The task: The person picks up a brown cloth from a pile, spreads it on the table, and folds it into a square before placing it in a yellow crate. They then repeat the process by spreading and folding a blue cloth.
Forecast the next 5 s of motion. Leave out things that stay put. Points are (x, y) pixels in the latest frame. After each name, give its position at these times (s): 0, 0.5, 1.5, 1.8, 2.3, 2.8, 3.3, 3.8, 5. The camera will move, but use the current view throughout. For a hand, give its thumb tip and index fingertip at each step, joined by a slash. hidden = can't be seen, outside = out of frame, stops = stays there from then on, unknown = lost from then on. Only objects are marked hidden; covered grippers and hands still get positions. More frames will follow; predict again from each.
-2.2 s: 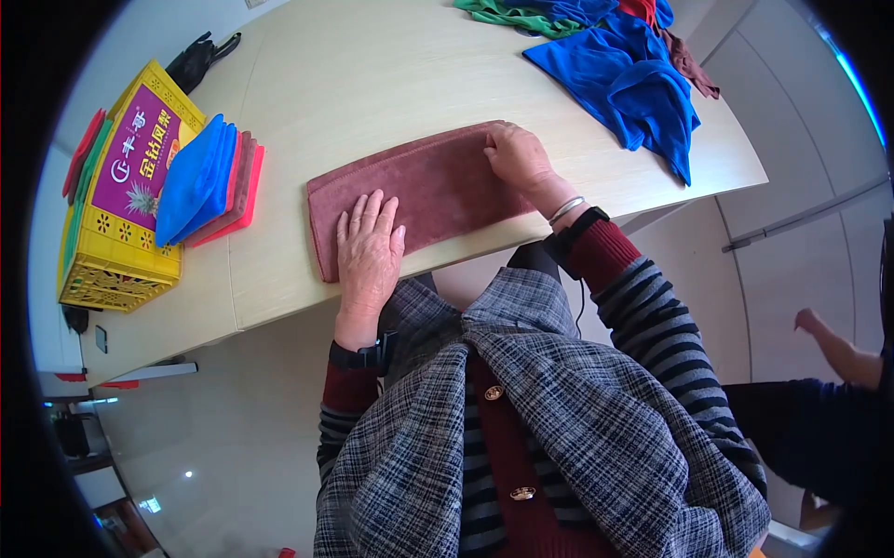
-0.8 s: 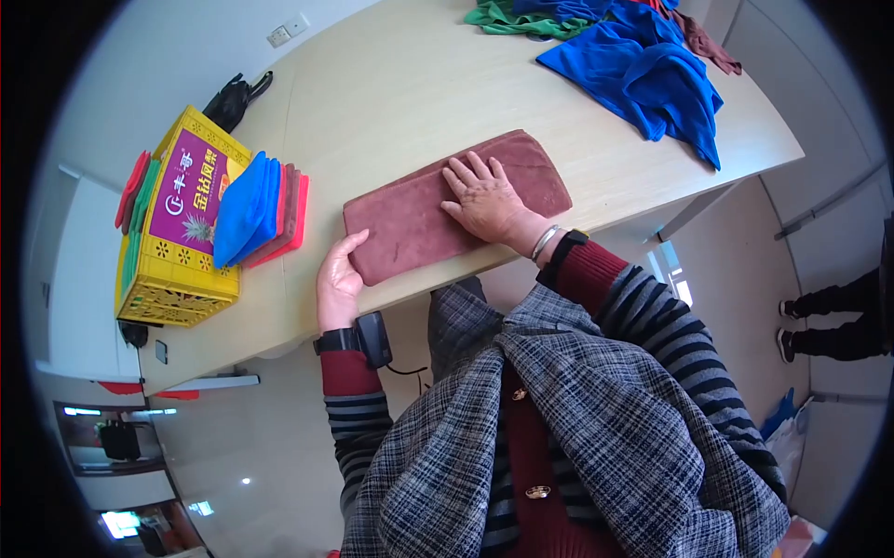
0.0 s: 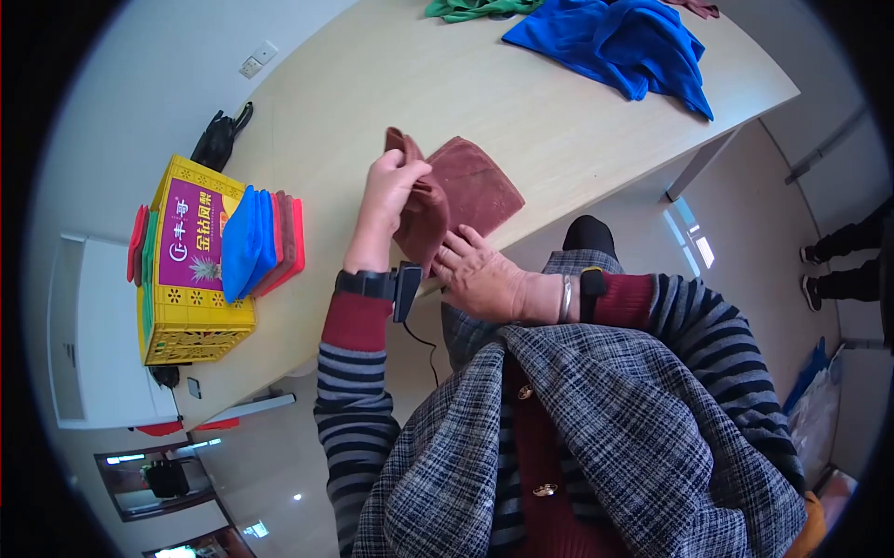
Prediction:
brown cloth: (444, 195) (464, 199) (441, 200) (448, 197) (435, 208) (442, 215) (444, 200) (433, 204) (428, 212)
left hand: (422, 161)/(420, 160) (471, 154)/(462, 167) (438, 218)/(414, 186) (447, 214)/(418, 180) (458, 242)/(417, 198) (446, 218)/(413, 178) (449, 238)/(417, 198) (455, 250)/(418, 210) (494, 475)/(493, 451)
right hand: (445, 294)/(428, 253) (465, 294)/(450, 268) (448, 185)/(448, 152) (430, 193)/(429, 169) (429, 194)/(428, 168) (436, 188)/(435, 165) (442, 170)/(441, 144) (446, 204)/(436, 173) (434, 198)/(426, 167)

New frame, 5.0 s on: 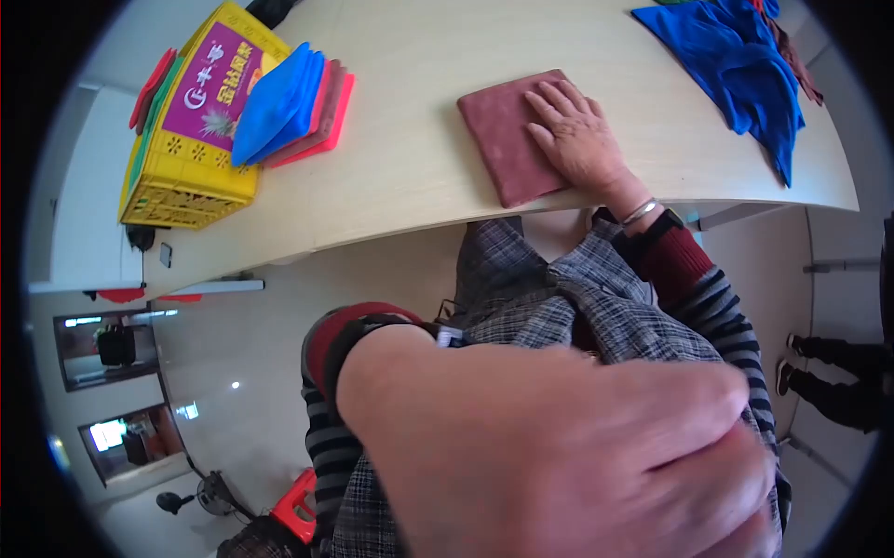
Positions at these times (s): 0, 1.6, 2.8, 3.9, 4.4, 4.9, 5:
brown cloth: (520, 137) (520, 137) (521, 137) (261, 90) (261, 74) (281, 25) (281, 25)
left hand: (659, 481)/(684, 455) (382, 434)/(367, 407) (502, 124)/(506, 123) (223, 118)/(237, 122) (245, 103)/(292, 112) (288, 70)/(295, 66) (302, 71)/(282, 66)
right hand: (532, 124)/(533, 90) (533, 126)/(532, 89) (559, 133)/(570, 96) (587, 160)/(584, 130) (584, 156)/(581, 127) (591, 148)/(591, 128) (599, 151)/(598, 129)

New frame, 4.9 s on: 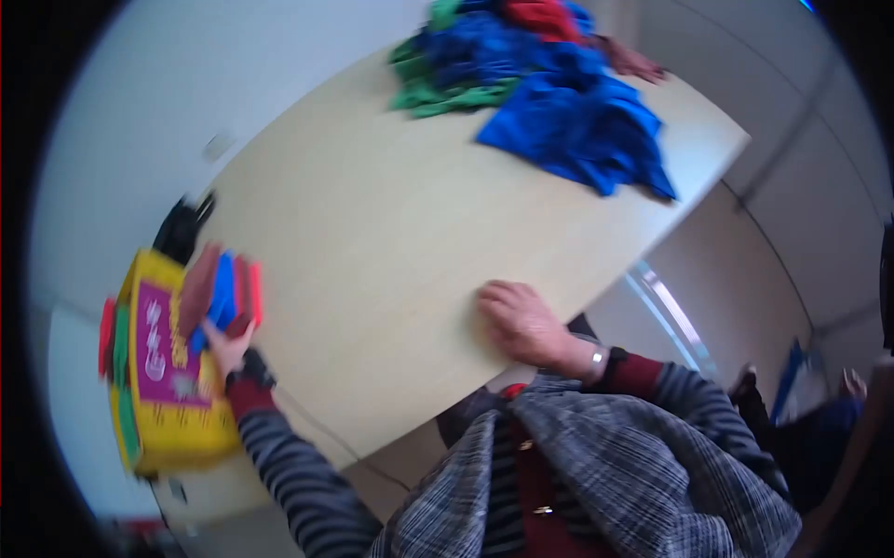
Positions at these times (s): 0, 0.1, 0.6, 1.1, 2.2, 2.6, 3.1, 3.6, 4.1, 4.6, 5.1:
blue cloth: (615, 139) (615, 139) (612, 134) (484, 299) (307, 355) (301, 362) (307, 292) (446, 315) (422, 334) (407, 286) (375, 362)
second blue cloth: (528, 119) (528, 119) (528, 119) (538, 138) (613, 133) stops
left hand: (222, 317)/(225, 307) (234, 319)/(215, 313) (273, 357)/(287, 355) (405, 288)/(390, 266) (226, 311)/(220, 297) (196, 291)/(190, 277) (197, 285)/(193, 281) (388, 401)/(383, 383) (348, 418)/(347, 402) (239, 376)/(234, 375) (226, 400)/(221, 410)
right hand: (493, 323)/(485, 306) (501, 318)/(491, 301) (610, 116)/(599, 103) (406, 292)/(412, 270) (495, 195)/(482, 180) (341, 343)/(322, 326) (407, 168)/(421, 152) (457, 288)/(445, 285) (440, 258)/(430, 259) (507, 127)/(509, 116) (581, 196)/(580, 190)

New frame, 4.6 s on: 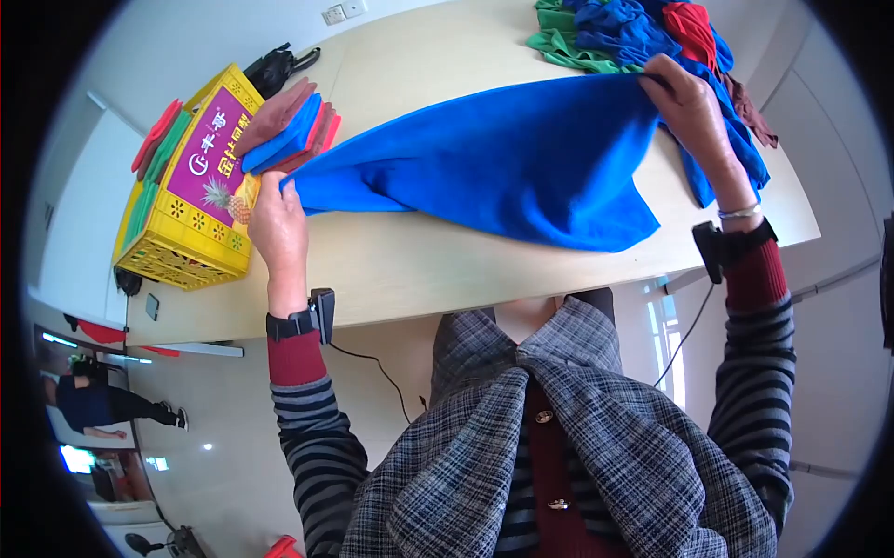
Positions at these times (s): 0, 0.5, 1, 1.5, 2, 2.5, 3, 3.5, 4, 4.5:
blue cloth: (503, 160) (434, 219) (460, 173) (446, 123) (435, 244) (419, 101) (452, 231) (469, 253) (464, 261) (465, 260)
left hand: (289, 184)/(285, 182) (264, 199)/(253, 207) (257, 152)/(255, 154) (202, 149)/(205, 155) (270, 293)/(275, 285) (167, 158)/(172, 146) (279, 304)/(282, 296) (392, 220)/(398, 209) (436, 198)/(438, 183) (443, 215)/(436, 194)
right hand: (642, 85)/(646, 77) (672, 179)/(674, 173) (683, 108)/(685, 107) (753, 111)/(752, 106) (707, 214)/(702, 203) (757, 85)/(745, 74) (680, 243)/(673, 241) (528, 198)/(515, 187) (448, 208)/(437, 187) (449, 195)/(432, 186)

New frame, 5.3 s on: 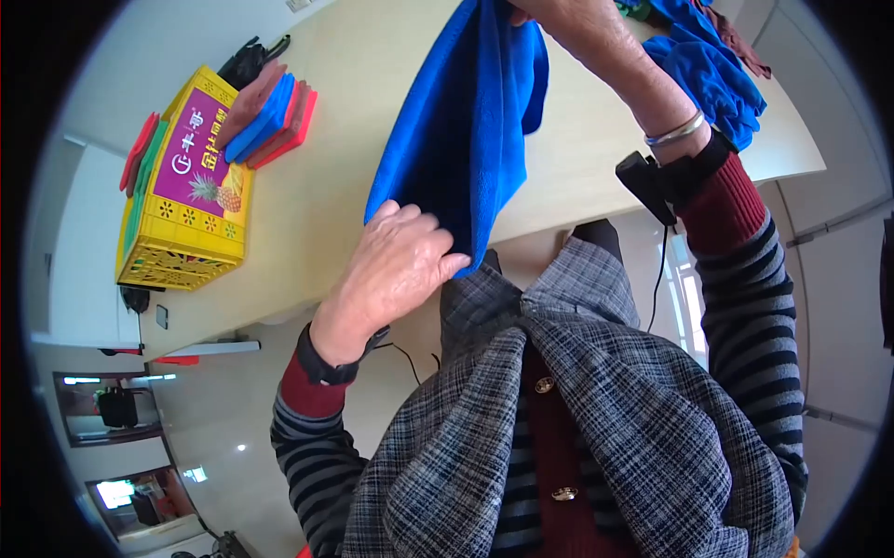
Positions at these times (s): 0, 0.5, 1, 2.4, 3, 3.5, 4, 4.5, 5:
blue cloth: (458, 133) (478, 100) (551, 78) (571, 145) (530, 106) (521, 50) (518, 111) (496, 145) (474, 150)
left hand: (455, 260)/(428, 261) (379, 260)/(406, 217) (312, 251)/(297, 219) (440, 371)/(452, 354) (249, 88)/(198, 98) outside (335, 94)/(338, 90) (423, 246)/(419, 235) (394, 245)/(394, 236)
right hand: outside outside outside outside outside outside (480, 206)/(474, 195) (442, 235)/(436, 221) (572, 170)/(564, 157)

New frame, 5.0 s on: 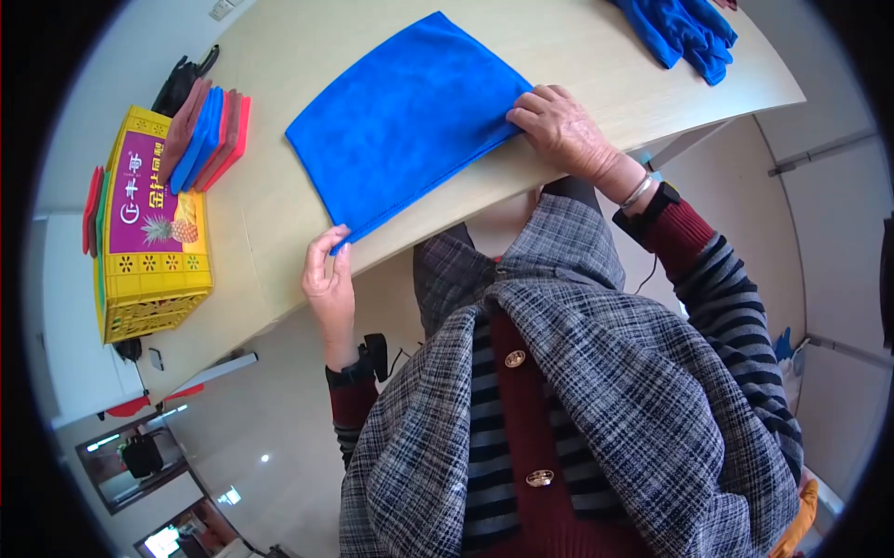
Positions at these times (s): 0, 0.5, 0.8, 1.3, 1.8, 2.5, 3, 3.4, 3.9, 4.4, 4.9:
blue cloth: (408, 128) (421, 130) (432, 122) (449, 112) (449, 111) (418, 122) (426, 117) (413, 118) (407, 120) (379, 127) (366, 132)
left hand: (344, 248)/(341, 239) (341, 257)/(340, 245) (418, 54)/(425, 41) (452, 16)/(459, 12) (457, 13)/(460, 4) (346, 107)/(328, 82) (410, 62)/(394, 41) (351, 196)/(355, 168) (336, 233)/(327, 219) (308, 241)/(297, 233) (274, 189)/(272, 181)
right hand: (524, 129)/(513, 116) (538, 144)/(531, 131) (463, 153)/(449, 112) (473, 156)/(461, 116) (470, 152)/(465, 111) (469, 156)/(461, 114) (470, 170)/(456, 135) (469, 167)/(454, 134) (471, 179)/(447, 139) (526, 114)/(506, 101) (455, 49)/(455, 55)

